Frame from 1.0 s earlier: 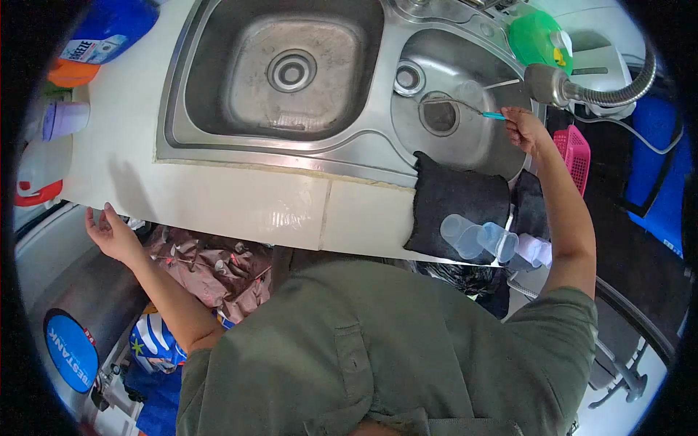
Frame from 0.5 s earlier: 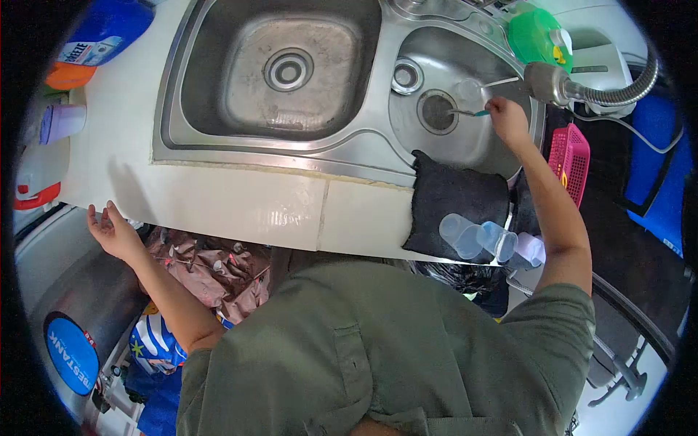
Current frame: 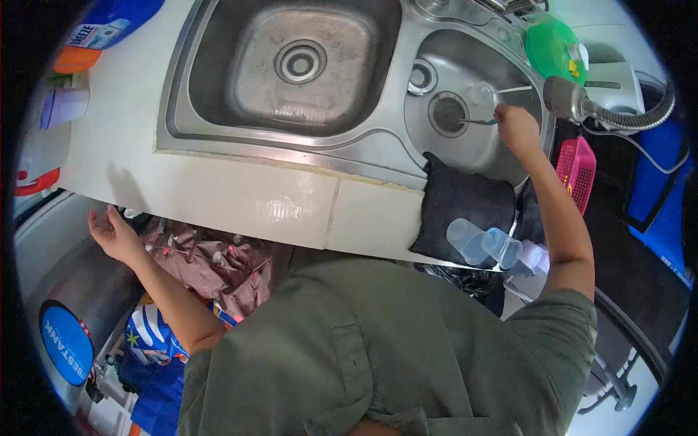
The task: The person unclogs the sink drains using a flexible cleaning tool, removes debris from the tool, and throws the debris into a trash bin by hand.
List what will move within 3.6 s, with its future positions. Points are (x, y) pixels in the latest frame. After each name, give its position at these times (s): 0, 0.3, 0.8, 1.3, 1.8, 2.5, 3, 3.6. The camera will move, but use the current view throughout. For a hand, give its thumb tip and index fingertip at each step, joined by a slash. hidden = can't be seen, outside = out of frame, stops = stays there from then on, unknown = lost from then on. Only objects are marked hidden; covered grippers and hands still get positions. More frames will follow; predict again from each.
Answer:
thin drain cleaning tool with teal handle: (479, 122) (478, 113) (481, 118) (481, 132) (468, 131) (447, 117) (448, 115) (453, 115)
left hand: (109, 207)/(94, 211) (109, 201)/(95, 203) (109, 195)/(95, 197) (113, 190)/(99, 192) (111, 192)/(97, 194) (110, 208)/(96, 209) stops
right hand: (497, 116)/(498, 116) (498, 111)/(499, 111) (500, 115)/(501, 114) (501, 134)/(501, 142) (485, 132)/(486, 129) (450, 124)/(457, 123) (451, 120)/(453, 118) (451, 114)/(455, 115)

